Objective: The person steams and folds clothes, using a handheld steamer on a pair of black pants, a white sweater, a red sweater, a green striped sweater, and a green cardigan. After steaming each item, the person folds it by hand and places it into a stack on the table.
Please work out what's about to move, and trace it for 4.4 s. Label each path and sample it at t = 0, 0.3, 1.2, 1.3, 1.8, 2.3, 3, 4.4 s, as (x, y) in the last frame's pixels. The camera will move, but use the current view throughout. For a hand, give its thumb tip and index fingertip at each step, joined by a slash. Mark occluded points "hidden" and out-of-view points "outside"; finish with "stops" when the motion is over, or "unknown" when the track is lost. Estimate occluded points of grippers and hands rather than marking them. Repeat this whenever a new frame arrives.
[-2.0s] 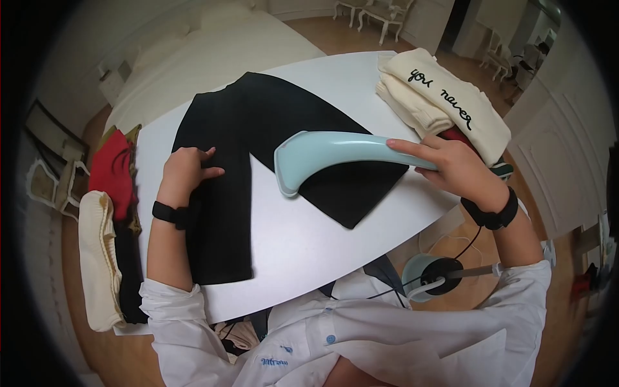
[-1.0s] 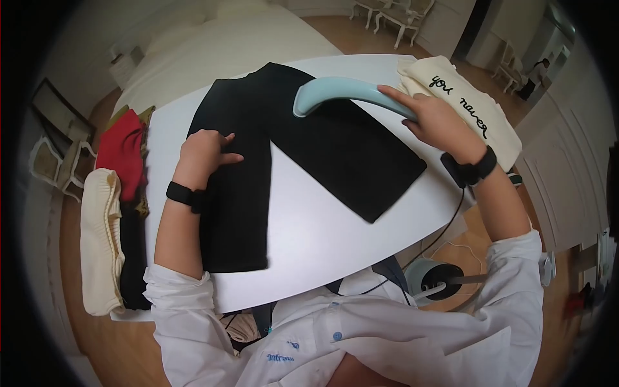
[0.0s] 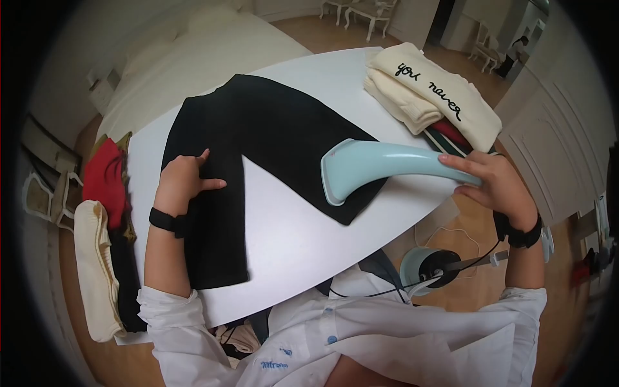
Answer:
light blue handheld steamer: (395, 160) (378, 137) (275, 88) (249, 119) (186, 115) (239, 131) (203, 98) (261, 158)
black pants: (247, 134) (253, 135) (254, 137) (255, 140) (247, 146) stops
left hand: (222, 187)/(204, 150) (236, 178)/(208, 162) (212, 194)/(197, 186) (211, 193)/(197, 188) (212, 193)/(197, 193) (211, 192)/(197, 193) (214, 193)/(196, 193) (192, 180)/(186, 174)
right hand: (464, 190)/(441, 156) (445, 173)/(424, 140) (347, 108)/(312, 76) (313, 125)/(272, 100) (228, 129)/(202, 107) (315, 145)/(269, 119) (252, 113)/(223, 87) (365, 159)/(299, 141)

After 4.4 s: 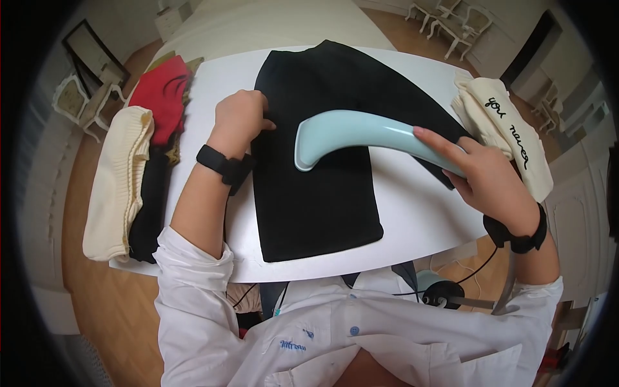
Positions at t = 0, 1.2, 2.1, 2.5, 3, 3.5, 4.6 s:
light blue handheld steamer: (369, 130) (324, 93) (330, 169) (382, 125) (328, 147) (419, 179) (421, 194)
left hand: (269, 124)/(263, 116) (252, 128)/(244, 124) (252, 132)/(240, 126) (254, 130)/(243, 123) (254, 131)/(240, 125) (254, 126)/(254, 109) (255, 127)/(268, 107)
right hand: (459, 170)/(420, 130) (401, 140)/(366, 95) (436, 181)/(389, 162) (469, 161)/(434, 129) (426, 171)/(382, 144) (497, 200)/(474, 176) (501, 205)/(478, 193)

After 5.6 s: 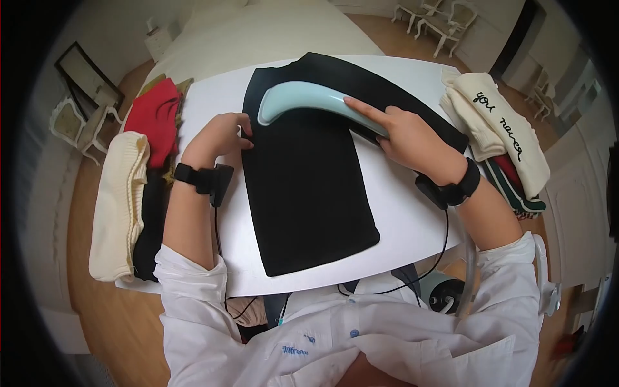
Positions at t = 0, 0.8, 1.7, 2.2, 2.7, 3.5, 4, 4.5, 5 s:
light blue handheld steamer: (319, 97) (427, 39) (439, 54) (461, 46) (486, 47) (455, 38) (445, 37) (448, 51) (442, 47)
black pants: (329, 123) (302, 105) (297, 107) (369, 82) (337, 59) (322, 98) (325, 99) (335, 94) (320, 95)
left hand: (247, 146)/(246, 133) (221, 115)/(223, 115) (309, 88)/(284, 68) (365, 14)/(354, 19) (245, 12)/(252, 20) (289, 97)/(285, 68) (284, 99)/(288, 77) (158, 138)/(174, 116) (390, 146)/(388, 121)
right hand: (389, 136)/(351, 97) (443, 101)/(441, 91) (444, 104)/(444, 96) (457, 98)/(458, 91) (473, 91)/(474, 85) (456, 96)/(457, 85) (451, 100)/(452, 84) stops

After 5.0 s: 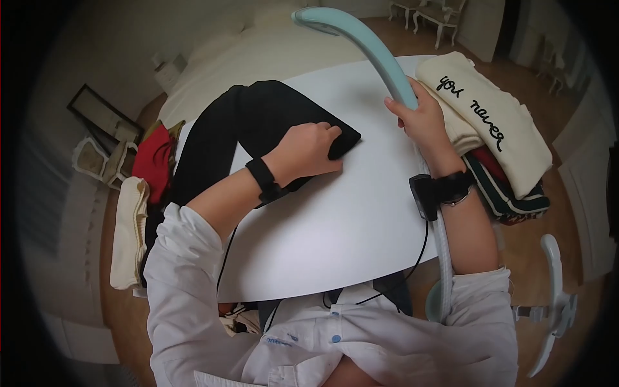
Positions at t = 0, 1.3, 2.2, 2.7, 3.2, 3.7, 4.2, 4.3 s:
light blue handheld steamer: (368, 41) (306, 104) (260, 82) (258, 114) (220, 102) (236, 117) (223, 101) (222, 99)
black pants: (253, 131) (267, 139) stops
left hand: (334, 163)/(332, 137) (231, 179)/(222, 159) (280, 191)/(283, 153) (281, 188)/(282, 150) (278, 192)/(282, 152) (275, 192)/(278, 152) (269, 190)/(258, 153) (268, 190)/(258, 153)
right hand: (385, 100)/(393, 81) (357, 142)/(338, 111) (296, 107)/(282, 79) (311, 138)/(283, 105) (261, 116)/(238, 95) (288, 130)/(255, 104) (266, 110)/(240, 91) (264, 107)/(239, 90)

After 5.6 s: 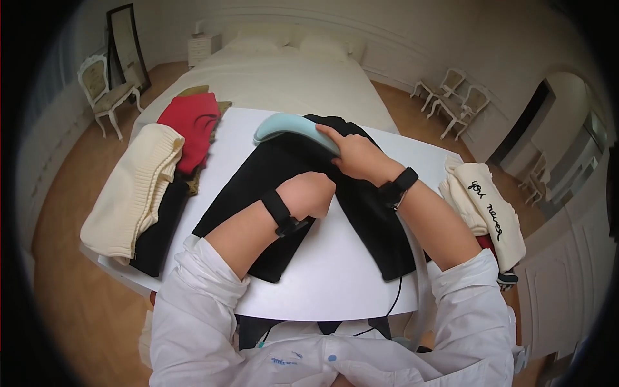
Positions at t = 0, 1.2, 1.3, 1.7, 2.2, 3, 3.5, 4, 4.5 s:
light blue handheld steamer: (296, 125) (296, 139) (310, 147) (356, 180) (282, 161) (296, 185) (359, 210) (397, 178) (370, 138)
left hand: (313, 206)/(313, 205) (270, 223)/(260, 215) (270, 224)/(259, 215) (268, 229)/(261, 229) (279, 241)/(279, 243) (226, 182)/(222, 191) (233, 188)/(222, 197) (338, 210)/(346, 196) (333, 204)/(348, 195)
right hand: (336, 161)/(320, 125) (342, 172)/(326, 135) (360, 180)/(343, 143) (410, 217)/(396, 178) (335, 198)/(319, 159) (362, 214)/(339, 177) (425, 238)/(405, 198) (434, 228)/(426, 193) (391, 186)/(385, 148)

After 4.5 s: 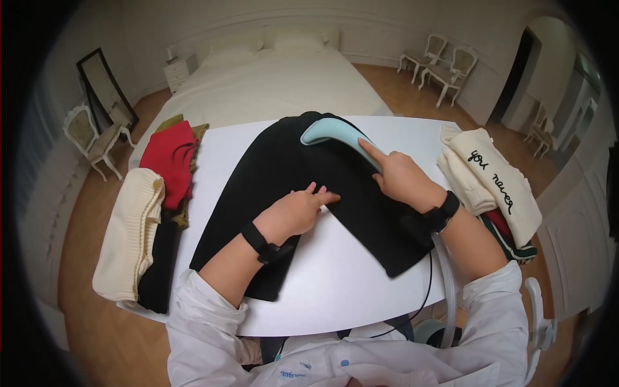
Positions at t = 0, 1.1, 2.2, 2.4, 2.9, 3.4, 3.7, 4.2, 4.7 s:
light blue handheld steamer: (343, 133) (347, 134) (383, 157) (353, 136) (374, 148) (401, 197) (376, 189) (381, 196) (395, 207)
left hand: (320, 210)/(335, 197) (317, 206)/(321, 202) (318, 209)/(323, 202) (317, 209)/(323, 202) (319, 208)/(321, 201) (316, 200)/(321, 193) (309, 186)/(309, 183) (312, 189)/(314, 187) (311, 193)/(310, 188)
right hand: (378, 178)/(362, 139) (385, 176)/(367, 137) (428, 202)/(407, 163) (391, 177)/(375, 139) (416, 187)/(404, 147) (458, 246)/(444, 202) (429, 235)/(415, 195) (442, 243)/(424, 203) (457, 250)/(440, 213)

